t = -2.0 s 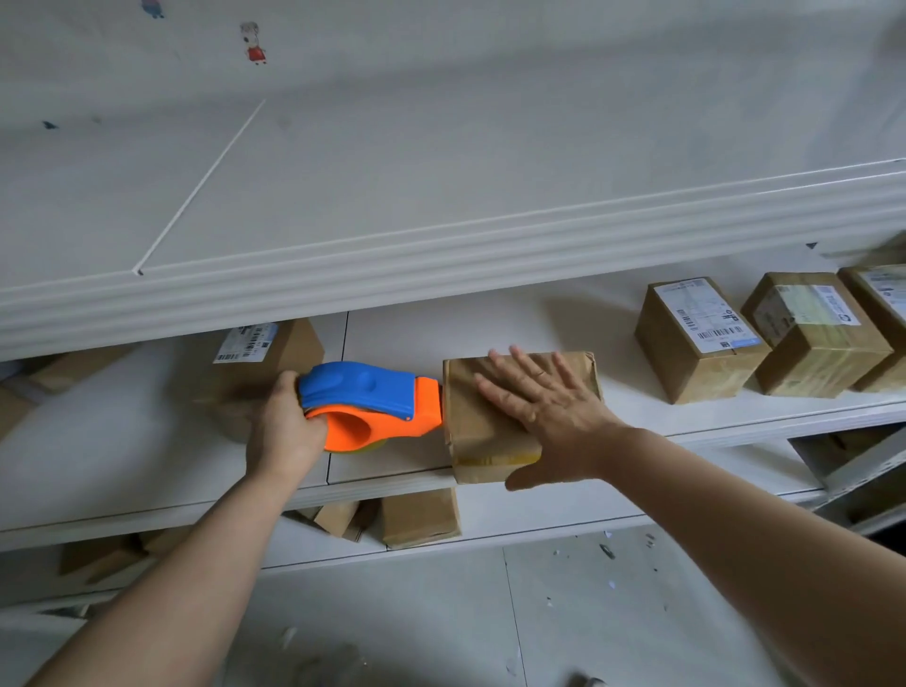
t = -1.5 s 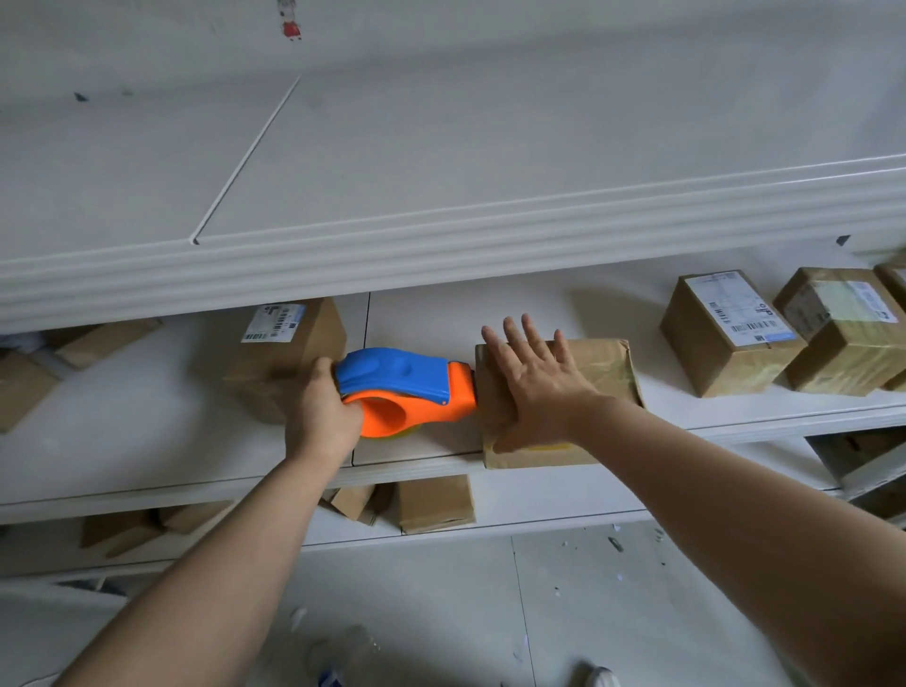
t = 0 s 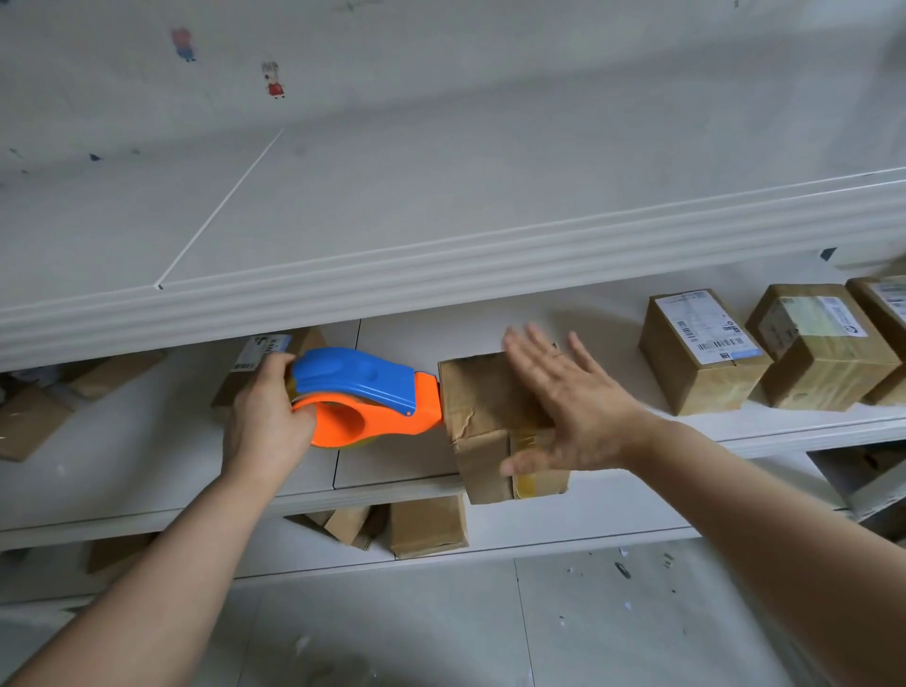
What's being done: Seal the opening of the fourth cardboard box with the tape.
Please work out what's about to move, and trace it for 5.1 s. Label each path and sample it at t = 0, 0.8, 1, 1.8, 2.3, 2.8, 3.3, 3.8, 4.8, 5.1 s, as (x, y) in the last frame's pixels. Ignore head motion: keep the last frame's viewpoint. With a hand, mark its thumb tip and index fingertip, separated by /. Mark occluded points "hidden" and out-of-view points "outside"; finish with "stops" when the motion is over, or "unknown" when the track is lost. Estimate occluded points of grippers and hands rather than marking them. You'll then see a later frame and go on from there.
blue and orange tape dispenser: (361, 395) (371, 439) (366, 453) (321, 453) (397, 399) (397, 410) stops
cardboard box with yellow tape stripe: (504, 425) (509, 429) (504, 430) (509, 440) (491, 418) (501, 414) (515, 416) (521, 412) (527, 396) (516, 399)
left hand: (295, 406)/(294, 359) (334, 461)/(338, 395) (340, 490)/(352, 402) (313, 429)/(351, 384) (378, 422)/(393, 382) (395, 442)/(415, 388) (491, 382)/(461, 369) (506, 365)/(454, 359) (488, 401)/(473, 419) (492, 383)/(481, 414)
right hand: (504, 467)/(509, 332) (470, 485)/(440, 348) (469, 468)/(429, 355) (460, 468)/(447, 349) (477, 452)/(465, 333) (490, 444)/(472, 348) (531, 406)/(578, 343) (547, 371)/(543, 381) (535, 390)/(567, 348) (553, 393)/(546, 371)

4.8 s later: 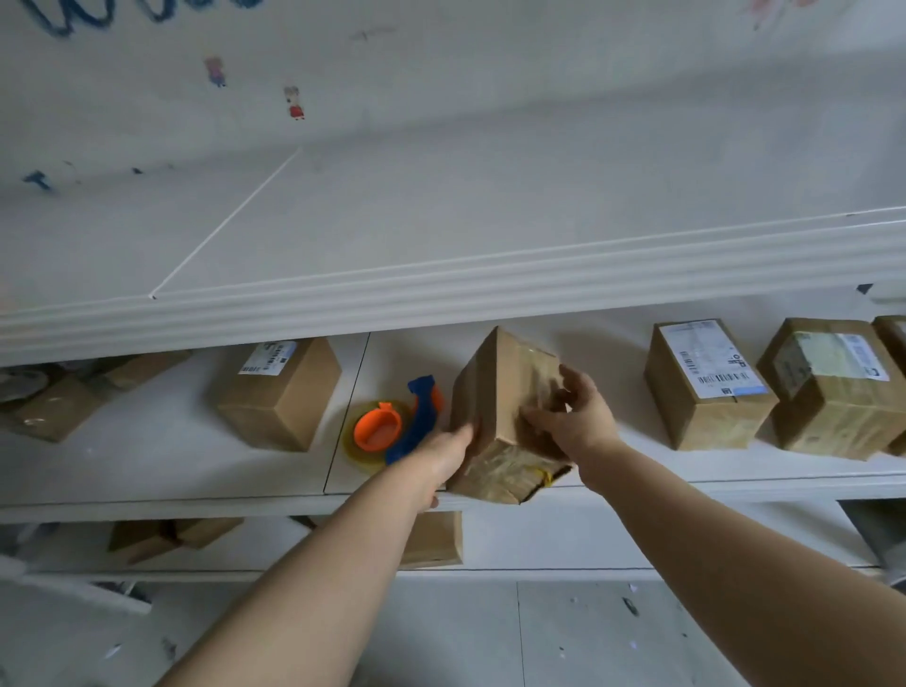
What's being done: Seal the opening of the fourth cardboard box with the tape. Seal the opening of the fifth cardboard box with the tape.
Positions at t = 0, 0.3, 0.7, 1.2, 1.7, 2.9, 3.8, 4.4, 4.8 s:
cardboard box with yellow tape stripe: (507, 415) (494, 416) (520, 434) (563, 384) (581, 389) stops
cardboard box with white label and small hole: (278, 391) (278, 391) (278, 391) (278, 391) (278, 391) (278, 391) (278, 391) (278, 391) (255, 402)
left hand: (471, 417)/(459, 433) (475, 399)/(468, 429) (457, 425)/(447, 420) (475, 395)/(484, 396) (307, 473)/(316, 464) (365, 426)/(374, 418) (273, 424)/(289, 412) (232, 405)/(218, 391) (235, 393)/(227, 403)
right hand: (518, 410)/(557, 368) (537, 413)/(534, 390) (555, 409)/(574, 395) (563, 413)/(539, 368) (368, 446)/(339, 446) (448, 449)/(433, 437) (373, 439)/(355, 429) (294, 404)/(316, 385) (270, 400)/(283, 396)

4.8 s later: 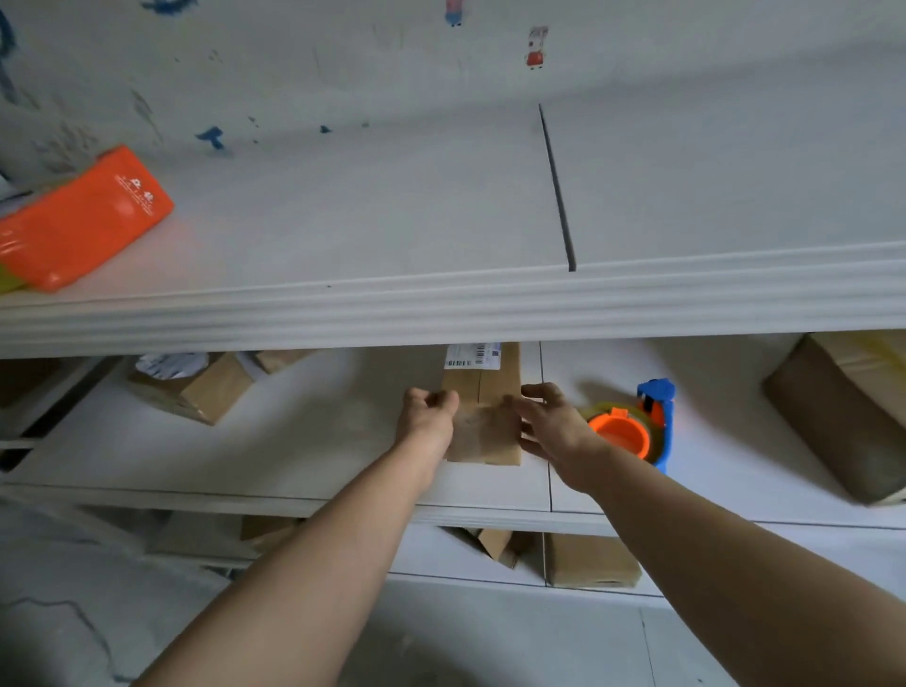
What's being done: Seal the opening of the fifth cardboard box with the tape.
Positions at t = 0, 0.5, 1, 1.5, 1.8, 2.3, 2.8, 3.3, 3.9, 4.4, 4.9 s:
cardboard box with white label and small hole: (481, 402) (699, 375) (773, 413) (693, 415) (618, 410) (639, 417) (662, 427) (671, 419) (660, 447) (703, 442) (701, 434)
left hand: (455, 390)/(443, 400) (669, 363)/(655, 353) (745, 434)/(727, 424) (642, 414)/(636, 417) (579, 406)/(560, 390) (586, 419)/(584, 390) (619, 427)/(572, 392) (601, 434)/(597, 417) (586, 453)/(596, 442) (644, 392)/(667, 427) (643, 354)/(632, 405)
right hand: (507, 402)/(513, 396) (764, 382)/(752, 353) (834, 448)/(812, 418) (714, 456)/(724, 415) (623, 449)/(640, 433) (687, 378)/(726, 360) (761, 400)/(744, 429) (785, 437)/(775, 442) (772, 475)/(771, 439) (794, 445)/(787, 421) (789, 387)/(763, 397)

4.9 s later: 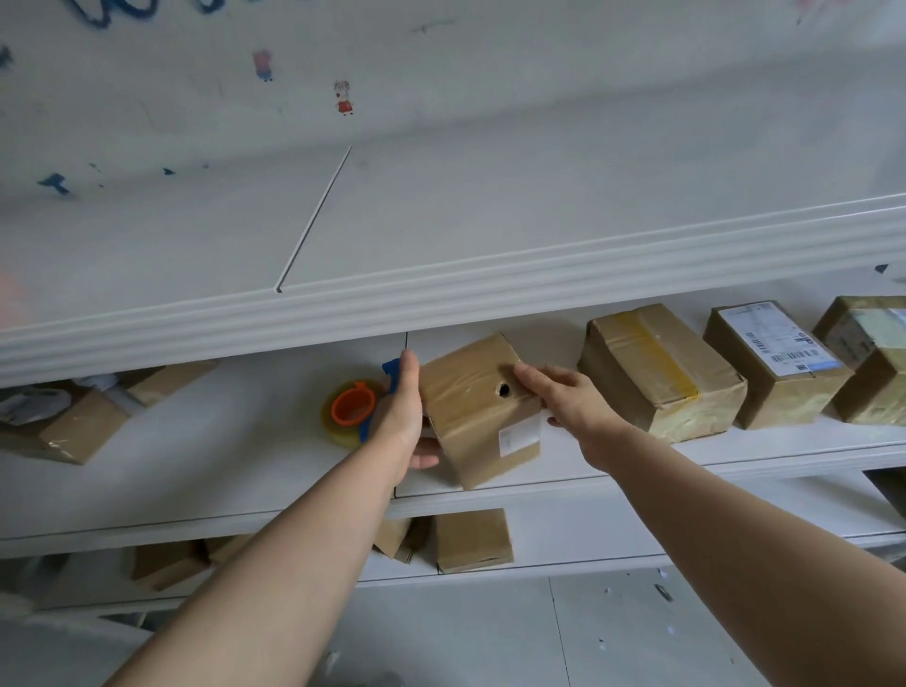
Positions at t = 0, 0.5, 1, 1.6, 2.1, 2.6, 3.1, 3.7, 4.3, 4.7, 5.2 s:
blue and orange tape dispenser: (361, 405) (361, 405) (358, 405) (357, 414) (317, 514) (367, 588) (422, 541) (388, 472) (345, 405) (347, 401) (353, 400)
left hand: (410, 349)/(429, 393) (376, 388)/(385, 402) (323, 411)/(331, 401) (368, 440)/(355, 416) (304, 554)/(306, 493) (327, 640)/(355, 528) (416, 593)/(410, 505) (350, 507)/(379, 441) (310, 439)/(336, 380) (314, 432)/(338, 376) (320, 432)/(347, 372)
right hand: (513, 364)/(509, 374) (472, 364)/(444, 351) (371, 423)/(369, 412) (410, 454)/(408, 419) (417, 506)/(406, 481) (475, 500)/(447, 519) (494, 471)/(479, 485) (511, 426)/(504, 440) (566, 354)/(560, 361) (558, 348)/(549, 358) (557, 350)/(548, 360)

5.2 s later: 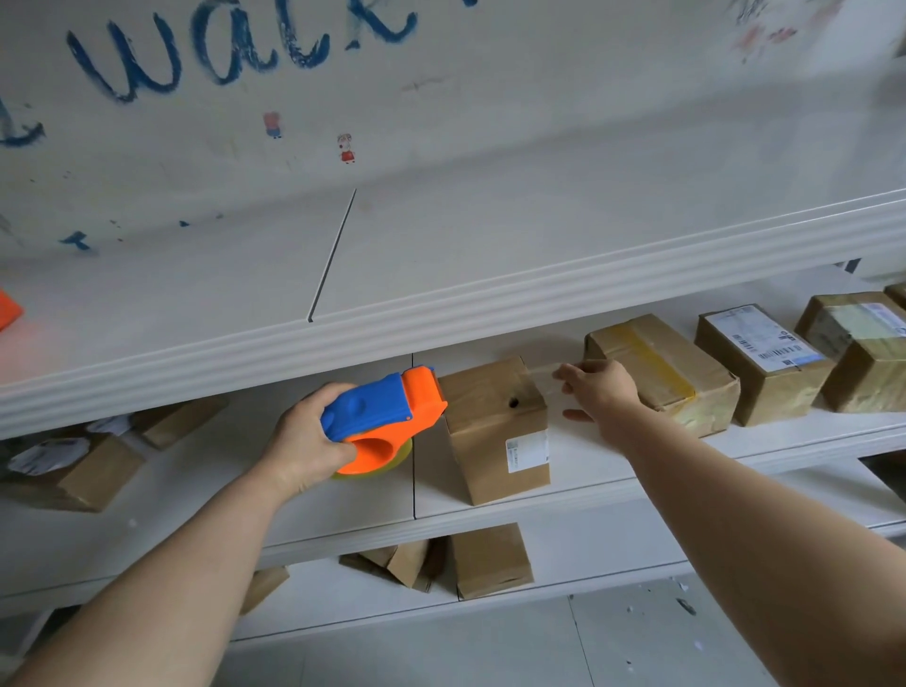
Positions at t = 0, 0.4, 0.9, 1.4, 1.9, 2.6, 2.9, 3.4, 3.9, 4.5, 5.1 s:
blue and orange tape dispenser: (378, 421) (381, 429) (385, 428) (387, 428) (396, 433) (341, 458) (349, 422) (436, 420) (346, 441) (344, 447) (389, 466)
cardboard box with white label and small hole: (495, 428) (495, 428) (495, 428) (495, 428) (494, 433) (508, 433) (463, 427) (492, 457) (505, 455) (505, 456) (511, 450)
left hand: (348, 453)/(371, 395) (351, 461)/(377, 402) (355, 457)/(374, 403) (358, 456)/(374, 405) (364, 462)/(381, 405) (309, 486)/(327, 439) (323, 454)/(336, 398) (392, 431)/(418, 374) (300, 457)/(334, 397) (298, 461)/(328, 413) (341, 473)/(364, 431)
right hand: (562, 363)/(554, 373) (557, 381)/(550, 390) (543, 392)/(572, 376) (508, 434)/(490, 401) (460, 445)/(445, 356) (480, 451)/(453, 363) (484, 441)/(477, 352) (523, 487)/(527, 376) (521, 478)/(513, 375) (521, 478)/(512, 376) (478, 516)/(461, 413)

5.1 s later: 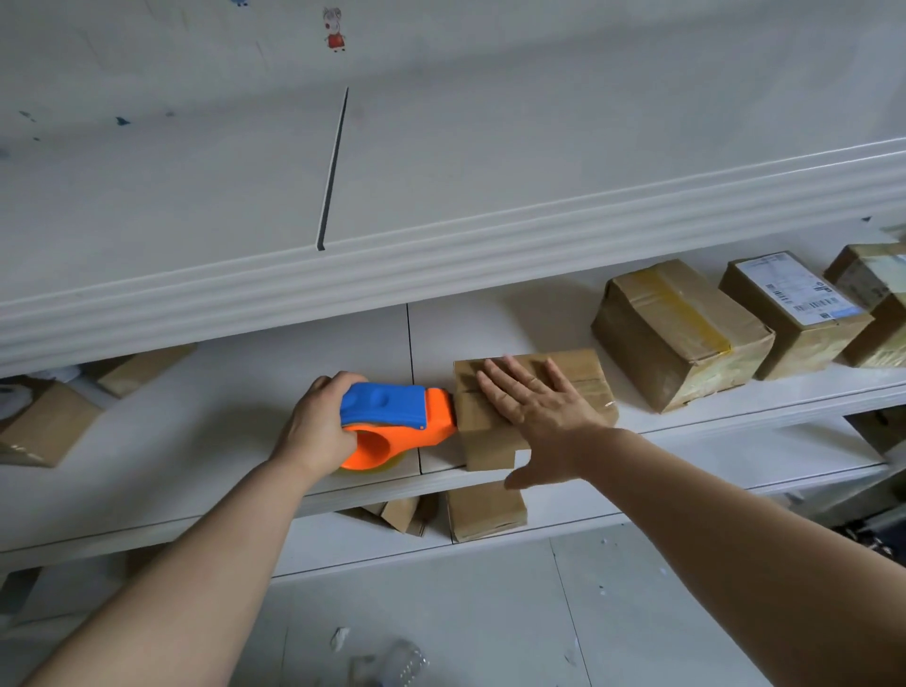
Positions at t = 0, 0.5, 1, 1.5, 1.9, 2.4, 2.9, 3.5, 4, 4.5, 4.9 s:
blue and orange tape dispenser: (392, 422) (393, 424) (373, 421) (426, 384) (423, 407) (362, 402) (409, 408) (402, 372) (516, 386) (346, 397) (314, 405)
cardboard box with white label and small hole: (531, 407) (535, 407) (513, 402) (515, 430) (516, 439) (536, 422) (556, 414) (499, 403) (513, 441) (504, 424) (504, 418)
left hand: (339, 431)/(363, 384) (343, 432)/(361, 385) (321, 436)/(340, 380) (362, 397)/(386, 322) (353, 430)/(370, 360) (304, 426)/(314, 374) (356, 424)/(357, 383) (346, 394)/(345, 342) (458, 393)/(469, 331) (292, 411)/(294, 367) (258, 416)/(260, 375)
right hand: (496, 476)/(477, 366) (507, 475)/(488, 370) (479, 433)/(459, 326) (502, 444)/(505, 298) (526, 457)/(514, 329) (556, 457)/(547, 332) (528, 464)/(520, 337) (505, 423)/(510, 292) (554, 452)/(561, 337) (557, 447)/(551, 344) (561, 442)/(552, 342)

